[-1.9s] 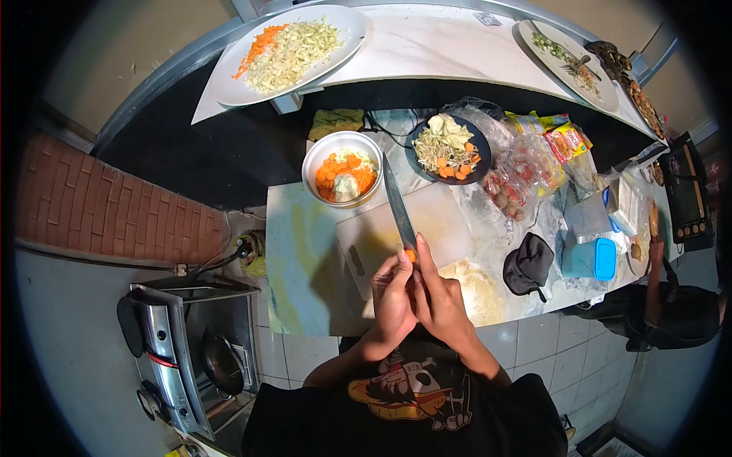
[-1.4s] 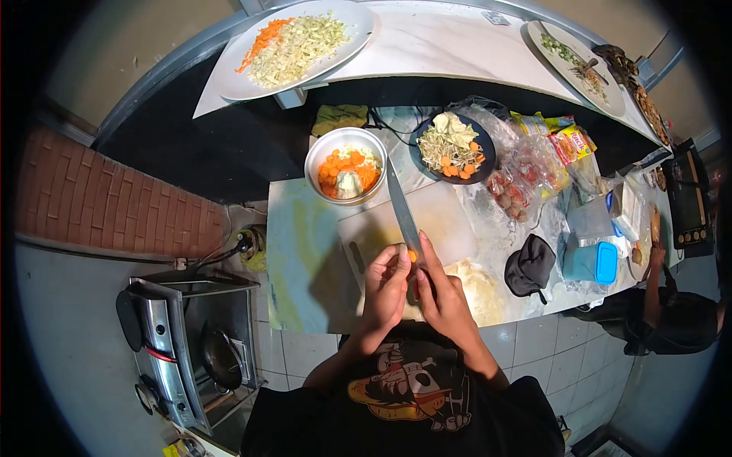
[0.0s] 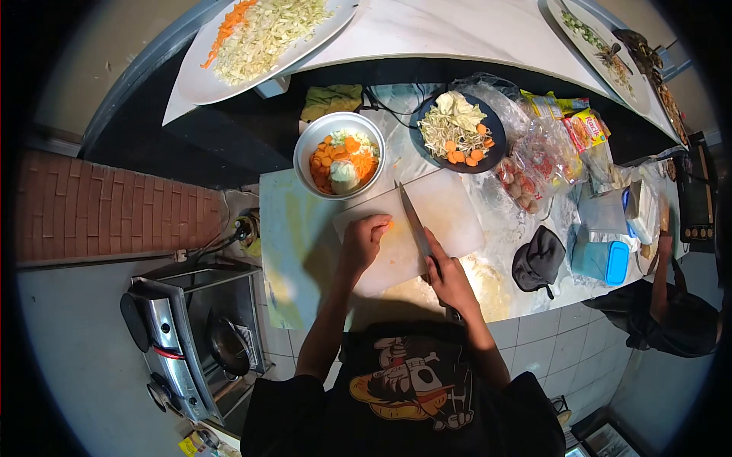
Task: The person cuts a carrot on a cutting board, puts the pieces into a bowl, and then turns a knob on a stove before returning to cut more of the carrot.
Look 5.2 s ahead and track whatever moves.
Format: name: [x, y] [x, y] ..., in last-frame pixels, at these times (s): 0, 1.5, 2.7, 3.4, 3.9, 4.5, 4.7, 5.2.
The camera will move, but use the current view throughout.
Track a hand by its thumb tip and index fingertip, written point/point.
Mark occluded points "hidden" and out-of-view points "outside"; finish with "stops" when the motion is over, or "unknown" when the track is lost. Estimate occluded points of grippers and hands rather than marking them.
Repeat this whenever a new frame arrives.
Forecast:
kitchen knife: [421, 241] [406, 246] stops
left hand: [385, 222]/[390, 216] [394, 239]/[395, 223] [391, 242]/[393, 224] stops
right hand: [430, 256]/[430, 224] [419, 281]/[416, 240] [426, 281]/[416, 238] [424, 281]/[414, 237] [426, 286]/[415, 240] [419, 282]/[412, 237] stops

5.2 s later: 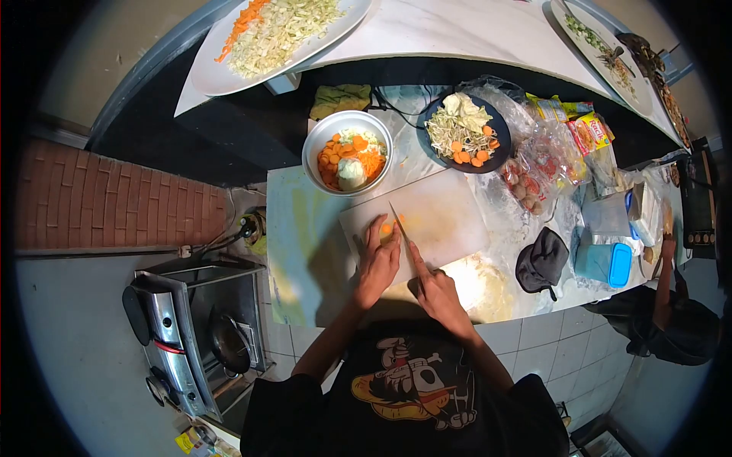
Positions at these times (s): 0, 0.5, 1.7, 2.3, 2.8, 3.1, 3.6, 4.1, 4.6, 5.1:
kitchen knife: [408, 241] [405, 239] [407, 241] [421, 241] [415, 252] [416, 252] [414, 251] [412, 246] [421, 249] [433, 254]
left hand: [395, 241]/[399, 222] [395, 242]/[398, 224] [394, 243]/[397, 223] [395, 235]/[394, 221] [393, 227]/[391, 221] [392, 226]/[391, 220] [393, 226]/[391, 220] [390, 226]/[391, 221] [395, 230]/[392, 223] [395, 231]/[384, 223]
right hand: [424, 281]/[418, 239] [423, 281]/[417, 237] [418, 282]/[416, 239] [435, 273]/[429, 233] [429, 282]/[425, 243] [428, 281]/[424, 243] [426, 281]/[423, 243] [426, 277]/[419, 239] [438, 271]/[422, 241] [443, 265]/[425, 238]

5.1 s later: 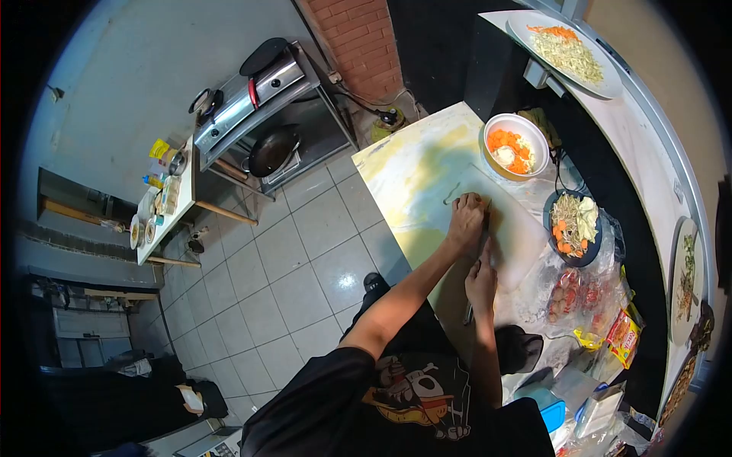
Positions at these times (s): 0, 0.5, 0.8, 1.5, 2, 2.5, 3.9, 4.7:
kitchen knife: [482, 251] [487, 248] [491, 251] [501, 264] [498, 253] [479, 250] [517, 180] [521, 235]
thin carrot slices: [493, 214] [493, 214] [493, 214] [493, 214] [493, 214] [487, 213] [519, 145] hidden
left hand: [482, 213]/[483, 201] [475, 214]/[476, 208] [474, 215]/[475, 212] [483, 208]/[481, 205] [481, 215]/[478, 216] [482, 213]/[484, 216] [519, 145]/[524, 142] [522, 164]/[528, 160]
right hand: [476, 265]/[490, 237] [481, 266]/[495, 238] [486, 267]/[500, 240] [502, 275]/[513, 252] [500, 261]/[505, 241] [481, 259]/[490, 244] [507, 210]/[526, 183] [510, 250]/[527, 238]

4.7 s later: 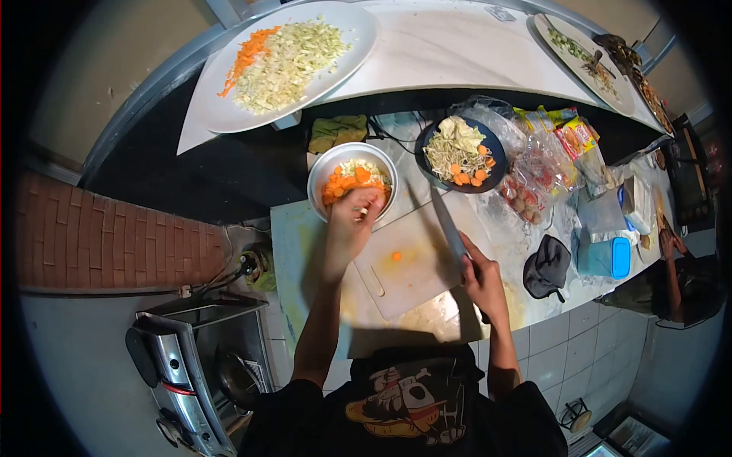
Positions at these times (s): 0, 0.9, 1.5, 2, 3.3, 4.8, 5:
kitchen knife: [454, 238] [436, 289] [433, 293] [433, 236] [431, 249] hidden hidden
carrot chunk: [397, 256] [396, 258] [396, 256] [396, 256] [382, 278] outside outside
left hand: [381, 201]/[379, 188] [407, 268]/[406, 258] [414, 286]/[409, 258] [383, 261]/[383, 243] [384, 277]/[378, 271] outside outside
right hand: [465, 259]/[461, 232] [451, 303]/[446, 283] [446, 304]/[441, 285] [451, 271]/[441, 241] [445, 280]/[439, 253] [224, 447]/[223, 446] [211, 442]/[207, 439]

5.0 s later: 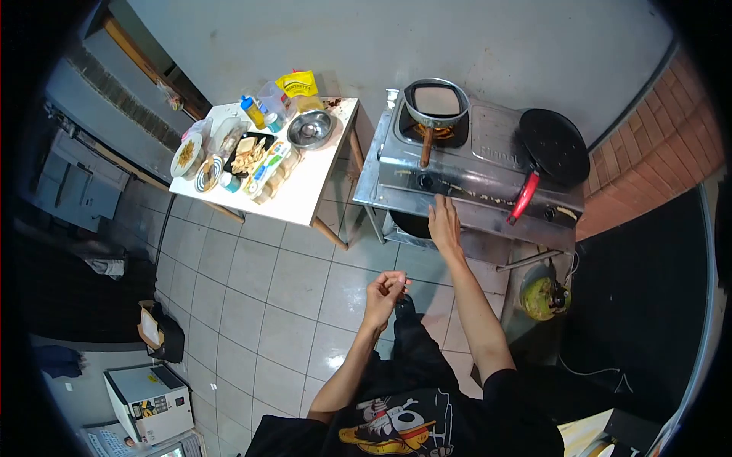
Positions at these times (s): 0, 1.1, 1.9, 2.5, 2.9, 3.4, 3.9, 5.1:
left hand: [403, 274]/[404, 273] [414, 240]/[415, 240] [402, 241]/[405, 241] [400, 248]/[403, 248] stops
right hand: [431, 203]/[436, 197] [427, 188]/[428, 182] [431, 187]/[431, 180] [425, 182]/[431, 182] [431, 184]/[432, 181] stops

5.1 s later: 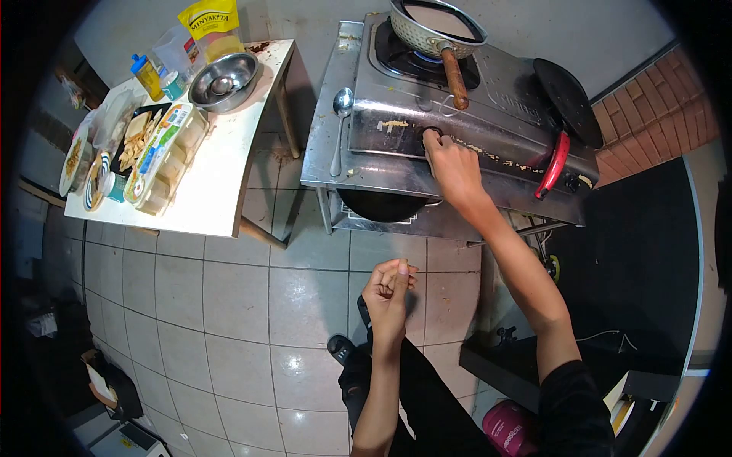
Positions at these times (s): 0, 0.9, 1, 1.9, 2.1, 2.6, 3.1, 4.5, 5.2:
kitchen knife: hidden hidden hidden outside outside outside outside [577, 455] [576, 454]
carrot chunk: hidden hidden hidden [607, 444] [601, 452] [590, 447] stops
left hand: [404, 262]/[406, 258] [421, 266]/[416, 260] [426, 270]/[420, 262] [610, 445]/[609, 438] [607, 449]/[605, 444] [593, 445]/[593, 443] [586, 448]/[587, 447] [580, 452]/[587, 448] [581, 452]/[587, 449]
right hand: [438, 150]/[436, 137] [435, 170]/[454, 161] [445, 221]/[459, 205] [582, 454]/[584, 448] outside outside outside outside outside

